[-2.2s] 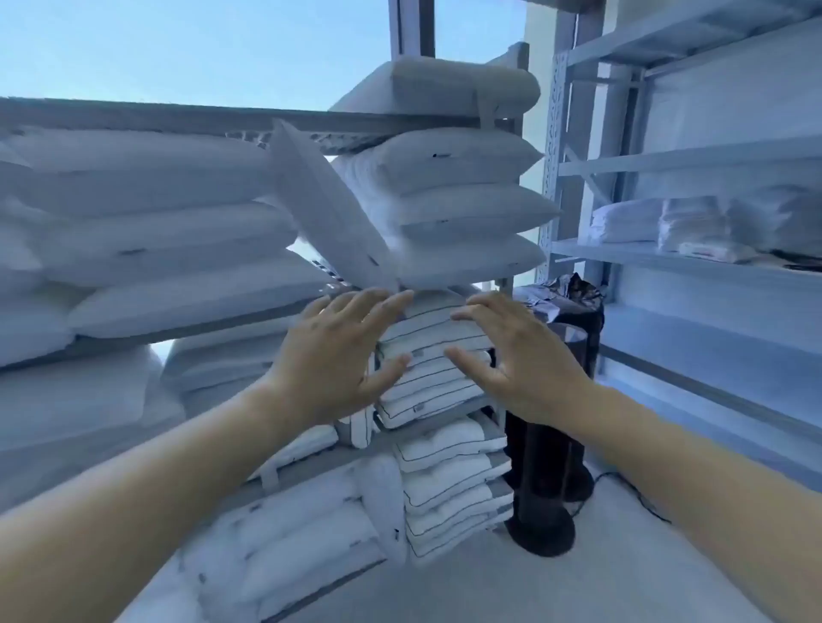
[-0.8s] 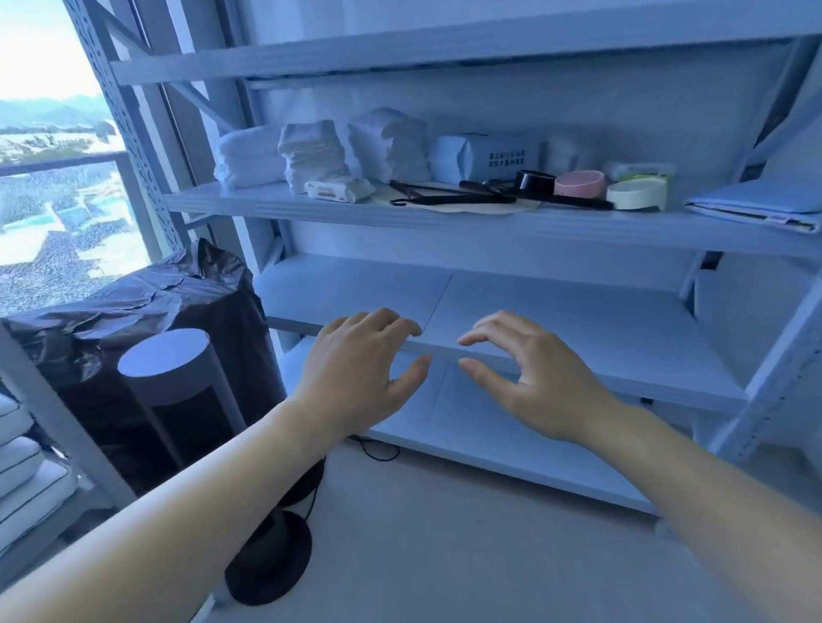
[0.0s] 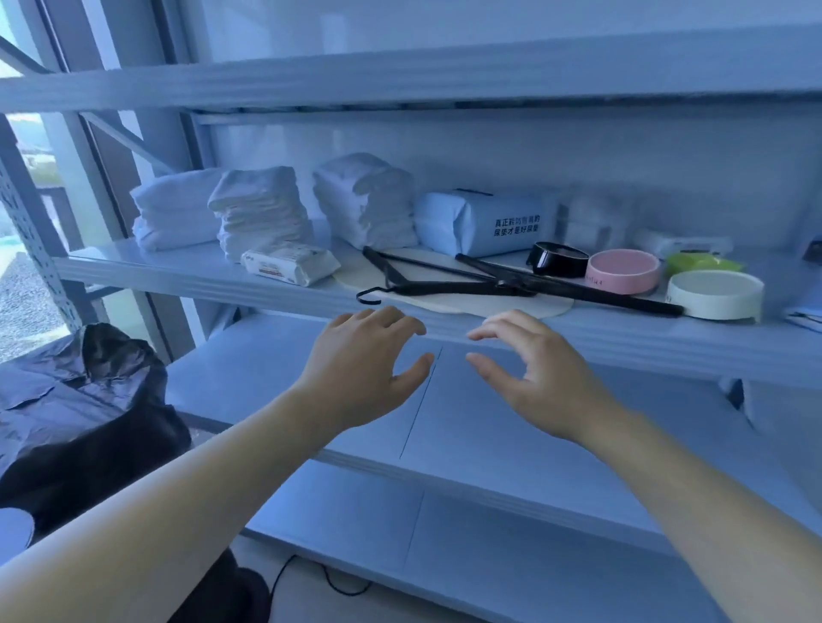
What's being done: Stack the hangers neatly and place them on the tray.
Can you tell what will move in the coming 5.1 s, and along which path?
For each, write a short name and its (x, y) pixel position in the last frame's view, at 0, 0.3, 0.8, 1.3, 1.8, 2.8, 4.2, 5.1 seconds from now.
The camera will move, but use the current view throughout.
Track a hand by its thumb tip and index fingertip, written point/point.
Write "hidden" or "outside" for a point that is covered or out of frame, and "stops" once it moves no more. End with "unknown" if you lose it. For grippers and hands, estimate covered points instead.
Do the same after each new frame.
black clothes hanger: (552, 286) (552, 286) (552, 286) (552, 286) (540, 288) (539, 290) (539, 288) (462, 267)
left hand: (435, 353)/(422, 332) (492, 292)/(482, 278) (498, 288)/(499, 270) (497, 267)/(507, 255) (510, 265)/(513, 264) (517, 284)/(521, 278) (497, 297)/(511, 266) (394, 258)/(413, 239)
right hand: (468, 352)/(465, 340) (526, 287)/(519, 280) (542, 291)/(538, 269) (546, 291)/(544, 274) (545, 294)/(543, 283) (549, 292)/(543, 281) (551, 294)/(545, 282) (473, 274)/(465, 257)

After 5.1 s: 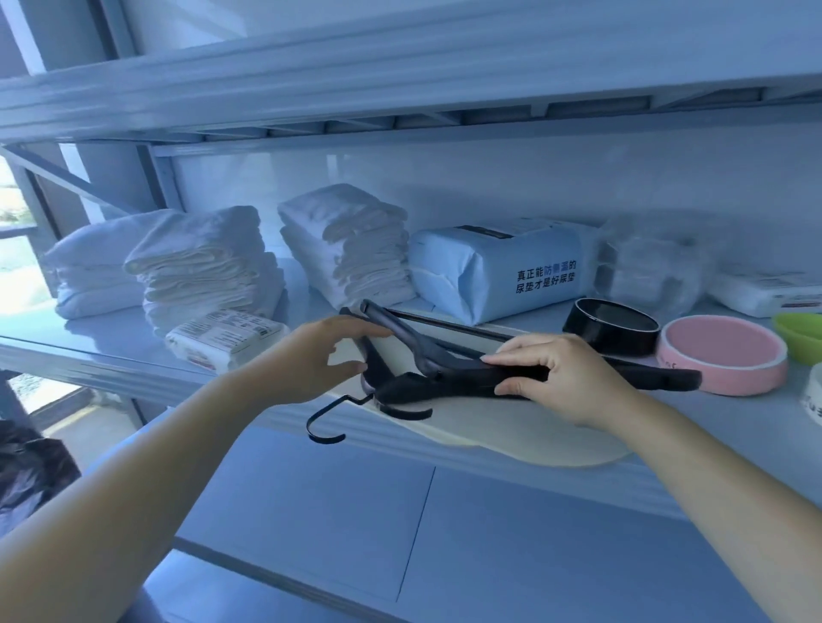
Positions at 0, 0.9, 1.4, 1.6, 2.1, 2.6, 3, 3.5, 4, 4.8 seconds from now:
black clothes hanger: (473, 369) (416, 367) (422, 368) (416, 371) (419, 371) (419, 370) (438, 379) stops
black clothes hanger: (405, 383) (401, 391) (409, 397) (405, 398) (409, 396) (410, 394) (430, 403) stops
cream oval tray mat: (501, 414) (501, 414) (501, 414) (501, 414) (501, 414) (501, 414) (501, 414) (471, 382) stops
left hand: (364, 361)/(393, 330) (346, 366)/(382, 341) (362, 371)/(396, 347) (363, 368)/(394, 351) (363, 371)/(388, 354) (346, 365)/(375, 340) (322, 405)/(353, 383) (326, 384)/(348, 390) (346, 381)/(348, 384) (376, 414)/(378, 405)
right hand: (491, 388)/(477, 359) (420, 391)/(412, 365) (432, 390)/(427, 364) (427, 391)/(422, 363) (429, 393)/(423, 368) (451, 384)/(456, 363) (436, 436)/(454, 412) (437, 441)/(444, 426) (462, 429)/(459, 422) (512, 446)/(513, 439)

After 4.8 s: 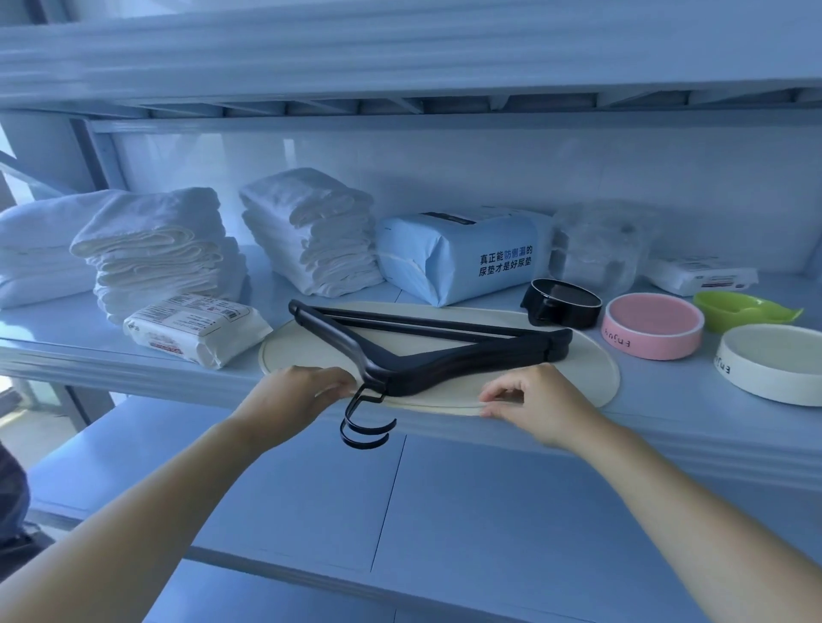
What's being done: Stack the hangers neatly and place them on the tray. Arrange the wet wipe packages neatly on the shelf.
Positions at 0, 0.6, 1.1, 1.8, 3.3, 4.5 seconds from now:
white wet wipe pack: (197, 329) (197, 329) (197, 329) (197, 329) (190, 330) (177, 318)
left hand: (355, 386)/(354, 380) (359, 390)/(364, 383) (361, 401)/(372, 386) (292, 371)/(305, 352) (152, 337)/(174, 307) (156, 310)/(163, 268)
right hand: (481, 410)/(481, 404) (490, 398)/(490, 400) (508, 415)/(504, 408) (376, 318)/(374, 301) (191, 340)/(198, 309) (201, 285)/(211, 282)

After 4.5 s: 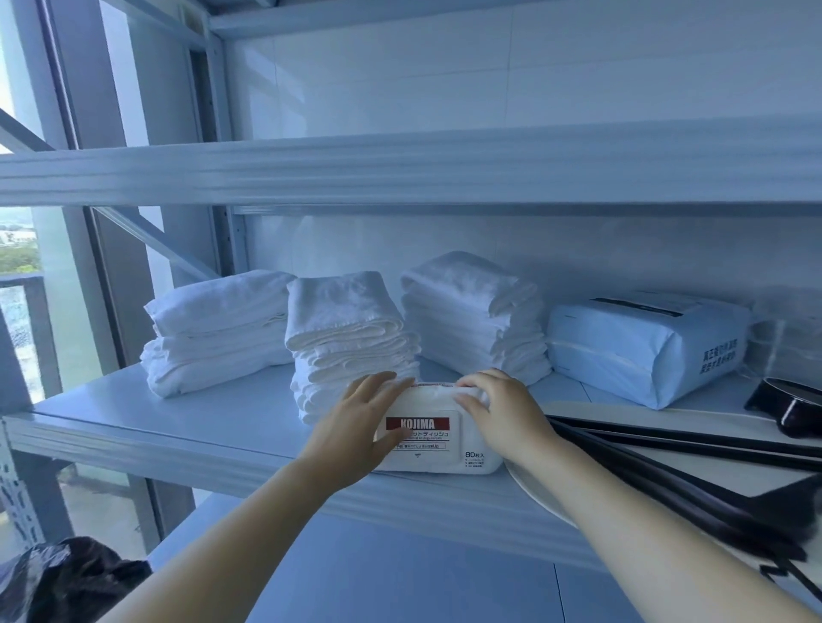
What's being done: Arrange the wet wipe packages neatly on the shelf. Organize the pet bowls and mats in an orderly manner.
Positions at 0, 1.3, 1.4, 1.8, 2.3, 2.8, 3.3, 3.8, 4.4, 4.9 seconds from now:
white wet wipe pack: (430, 430) (428, 441) (424, 440) (457, 443) (457, 443) hidden hidden hidden hidden hidden
left hand: (412, 422)/(415, 371) (410, 454)/(427, 408) (408, 452)/(423, 408) (441, 437)/(445, 409) (731, 414)/(727, 388) outside outside outside outside outside
right hand: (455, 390)/(453, 385) (436, 458)/(432, 402) (434, 454)/(431, 404) (481, 417)/(477, 388) (807, 440)/(777, 416) outside outside outside outside outside

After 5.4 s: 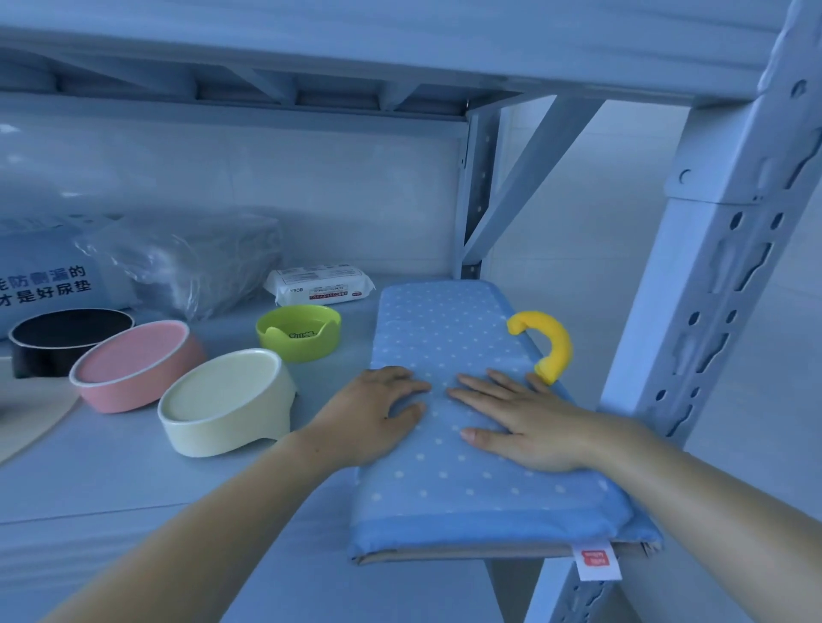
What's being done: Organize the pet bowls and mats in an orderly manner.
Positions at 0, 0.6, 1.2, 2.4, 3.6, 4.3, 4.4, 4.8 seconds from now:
blue polka-dot folded mat: (469, 411) (477, 390) stops
cream pet bowl: (227, 402) (227, 402) (227, 402) (227, 402) (267, 371) (221, 365) (215, 371) (231, 373)
left hand: (423, 400)/(433, 377) (376, 362)/(386, 336) (230, 316)/(250, 298) (207, 354)/(235, 342) (221, 400)/(246, 358) (186, 321)/(212, 298) (185, 318)/(212, 298) (203, 327)/(221, 290)
right hand: (462, 431)/(447, 386) (410, 368)/(403, 335) (290, 329)/(289, 304) (267, 368)/(264, 358) (266, 385)/(267, 359) (264, 401)/(231, 314) (257, 391)/(217, 333) (246, 379)/(247, 364)

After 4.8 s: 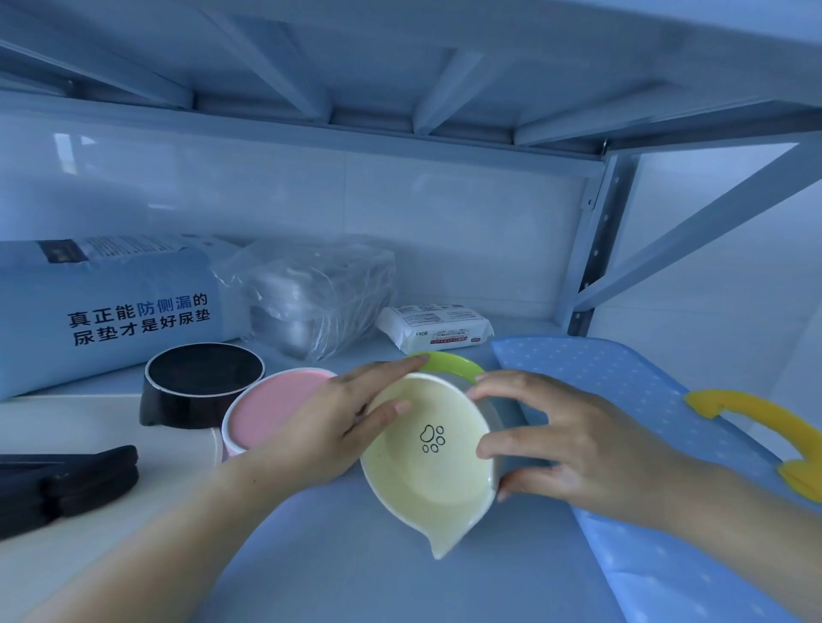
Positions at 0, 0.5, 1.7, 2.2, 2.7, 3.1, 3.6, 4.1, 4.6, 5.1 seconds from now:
white wet wipe pack: (435, 328) (435, 328) (435, 328) (401, 329) (406, 325) (414, 328) (421, 328) (428, 309) (442, 301) (425, 317)
cream pet bowl: (432, 456) (457, 438) (480, 472) stops
left hand: (412, 398)/(432, 352) (410, 420)/(433, 390) (375, 378)/(382, 375) (328, 377)/(347, 365) (339, 383)/(355, 372) (338, 382)/(355, 371) (339, 380)/(355, 371) (343, 383)/(357, 369) (339, 378)/(357, 369) (349, 414)/(359, 368)
right hand: (486, 480)/(477, 455) (500, 477)/(498, 440) (458, 357)/(461, 360) (396, 330)/(408, 315) (392, 341)/(419, 325) (419, 344)/(426, 312) (423, 337)/(430, 312) (432, 301)/(430, 297) (457, 269)/(461, 260) (458, 293)/(454, 285)

